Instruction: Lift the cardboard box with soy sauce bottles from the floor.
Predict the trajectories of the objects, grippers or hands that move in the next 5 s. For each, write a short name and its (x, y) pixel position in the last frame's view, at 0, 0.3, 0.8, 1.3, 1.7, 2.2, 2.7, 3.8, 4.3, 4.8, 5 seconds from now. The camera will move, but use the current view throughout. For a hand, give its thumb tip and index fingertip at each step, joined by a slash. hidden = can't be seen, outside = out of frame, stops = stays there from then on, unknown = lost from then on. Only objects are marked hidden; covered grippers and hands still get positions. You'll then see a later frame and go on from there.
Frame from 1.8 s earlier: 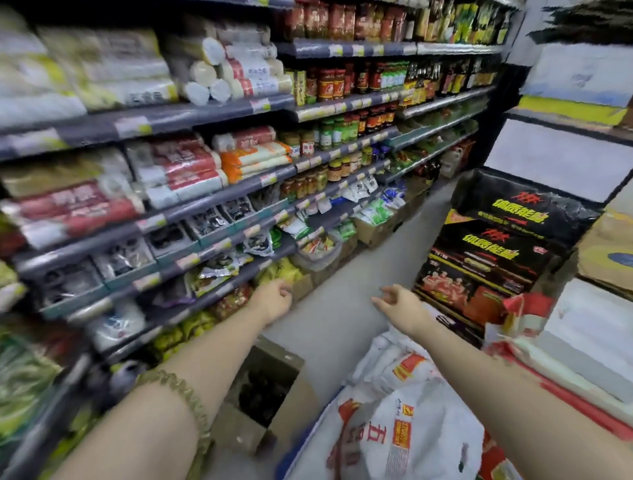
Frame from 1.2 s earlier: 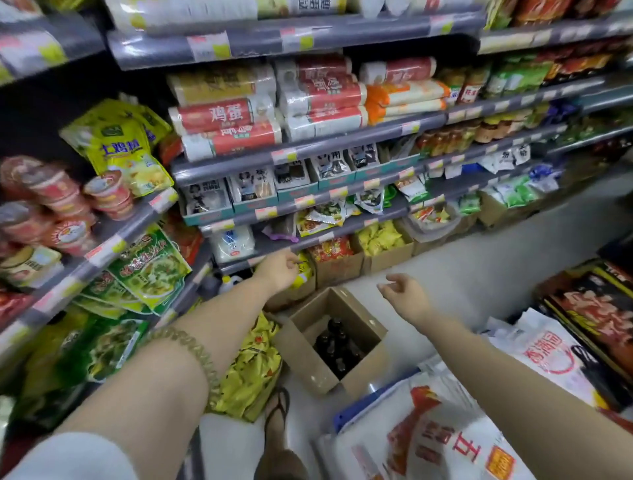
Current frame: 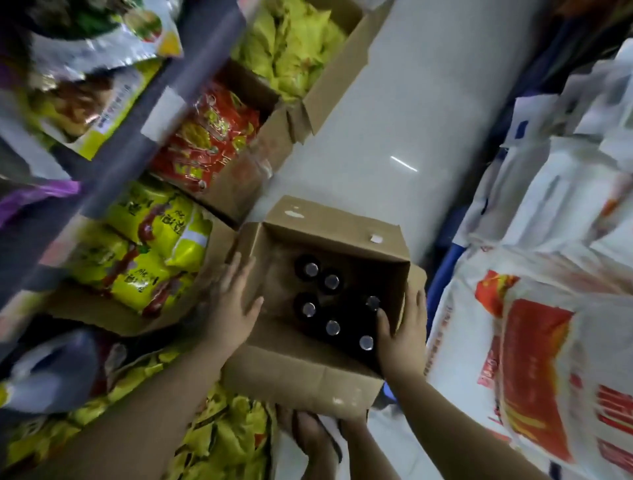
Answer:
open cardboard box: (321, 307) (319, 305) (322, 306) (337, 303) (384, 291) outside hidden outside outside outside outside
dark soy sauce bottle: (309, 268) (308, 270) (308, 271) (320, 267) (354, 238) outside outside outside outside outside outside
dark soy sauce bottle: (307, 307) (307, 309) (308, 307) (324, 295) (360, 281) outside hidden outside outside outside outside
dark soy sauce bottle: (330, 280) (332, 279) (333, 278) (350, 275) (409, 254) hidden hidden hidden outside outside outside
dark soy sauce bottle: (331, 326) (333, 323) (334, 319) (358, 304) (422, 302) hidden hidden hidden outside outside outside
dark soy sauce bottle: (369, 302) (369, 300) (368, 298) (379, 288) (454, 276) hidden hidden hidden outside outside outside
dark soy sauce bottle: (364, 340) (364, 339) (365, 333) (385, 322) (468, 332) hidden hidden hidden outside outside outside
left hand: (259, 298)/(251, 258) (265, 291)/(250, 248) (255, 288)/(254, 249) (263, 275)/(268, 233) (270, 252)/(274, 178) unknown
right hand: (383, 308)/(410, 280) (382, 306)/(406, 280) (389, 311)/(410, 282) (421, 304)/(439, 267) (519, 300)/(561, 239) unknown

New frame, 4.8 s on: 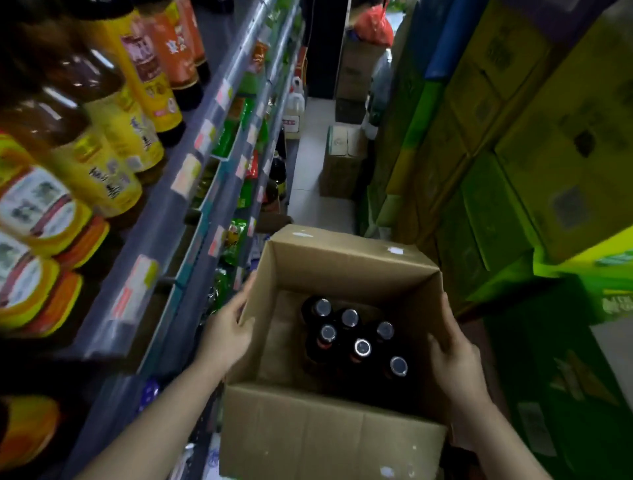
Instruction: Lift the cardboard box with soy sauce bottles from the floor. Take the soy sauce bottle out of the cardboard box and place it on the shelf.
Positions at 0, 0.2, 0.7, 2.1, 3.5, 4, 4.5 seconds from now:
open cardboard box: (341, 348) (346, 304) (350, 264) (330, 284) (333, 294) stops
dark soy sauce bottle: (316, 311) (327, 266) (335, 232) (319, 258) (327, 264) (325, 268) (323, 271)
dark soy sauce bottle: (321, 344) (332, 290) (339, 247) (323, 269) (325, 284) (325, 284) (325, 291)
dark soy sauce bottle: (345, 322) (352, 273) (353, 236) (332, 260) (338, 267) hidden hidden
dark soy sauce bottle: (356, 357) (361, 303) (360, 257) (337, 276) (339, 295) stops
dark soy sauce bottle: (379, 335) (380, 285) (372, 247) (346, 269) (353, 278) hidden hidden
dark soy sauce bottle: (392, 376) (392, 320) (381, 274) (352, 288) (357, 305) stops
left hand: (254, 317)/(259, 270) (273, 278)/(274, 236) (296, 243)/(295, 214) (294, 264)/(291, 246) (310, 269)/(310, 258) (325, 288)/(321, 280) (332, 293)/(324, 284)
right hand: (429, 338)/(445, 291) (421, 286)/(433, 245) (398, 244)/(405, 217) (366, 270)/(369, 254) (364, 283)/(367, 267) (329, 268)/(330, 258) (320, 278)/(319, 269)

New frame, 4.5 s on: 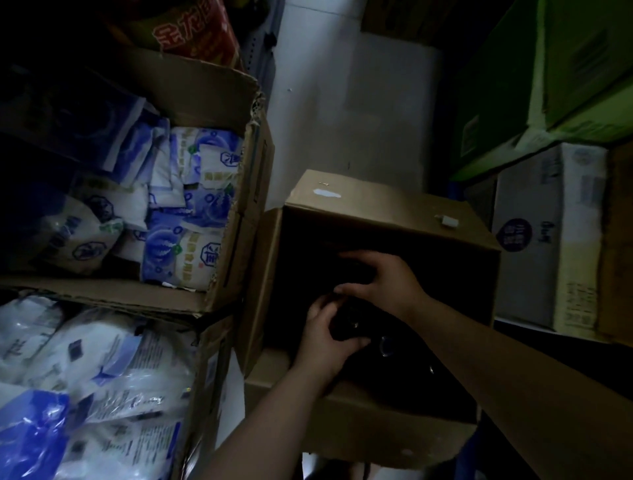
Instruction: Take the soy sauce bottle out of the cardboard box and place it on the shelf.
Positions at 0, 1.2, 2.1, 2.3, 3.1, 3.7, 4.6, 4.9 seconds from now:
dark soy sauce bottle: (346, 272) (413, 262) hidden hidden hidden hidden hidden hidden
dark soy sauce bottle: (346, 322) (312, 333) hidden hidden hidden hidden hidden hidden
left hand: (365, 336)/(347, 295) (339, 342)/(338, 298) unknown
right hand: (335, 289)/(337, 254) (391, 284)/(397, 235) unknown

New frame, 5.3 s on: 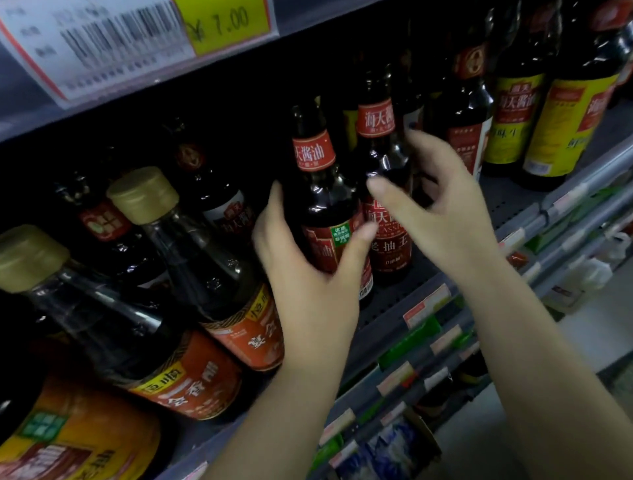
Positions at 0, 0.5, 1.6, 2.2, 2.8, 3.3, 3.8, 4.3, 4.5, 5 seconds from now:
dark soy sauce bottle: (384, 188) (369, 175) (338, 159) (342, 175) stops
dark soy sauce bottle: (331, 213) (317, 196) (294, 177) (299, 197) stops
left hand: (374, 226)/(285, 176) (346, 236)/(282, 191) (332, 215)/(268, 183) (473, 377)/(480, 347) outside outside outside outside outside outside
right hand: (371, 183)/(396, 132) (368, 214)/(384, 153) (348, 197)/(379, 143) (513, 362)/(525, 329) outside outside outside outside outside outside

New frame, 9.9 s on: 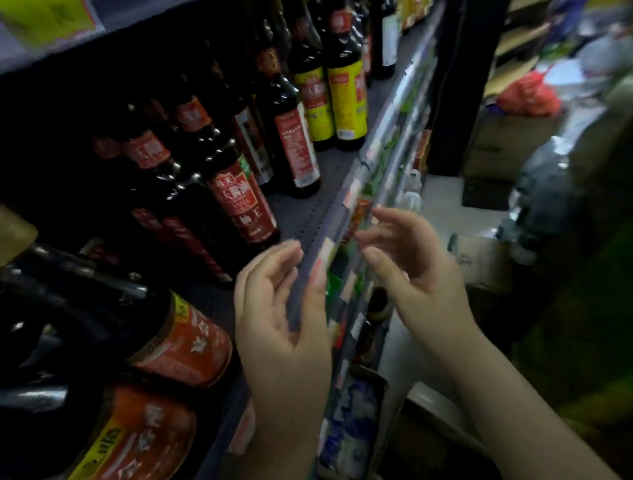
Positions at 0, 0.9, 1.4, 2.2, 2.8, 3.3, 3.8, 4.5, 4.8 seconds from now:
dark soy sauce bottle: hidden outside outside outside (446, 463) (450, 458) (473, 426) (544, 412) (509, 392)
dark soy sauce bottle: hidden outside outside outside outside outside (511, 455) outside (605, 341)
left hand: (319, 271)/(307, 245) (477, 434)/(481, 422) outside/(481, 474) outside (442, 470)/(449, 460) (447, 463)/(456, 453) (471, 433)/(474, 418) (547, 325)/(523, 310) (509, 253)/(488, 221)
right hand: (362, 249)/(369, 212) outside outside outside outside outside (519, 460)/(525, 448) outside (581, 190)/(579, 155)

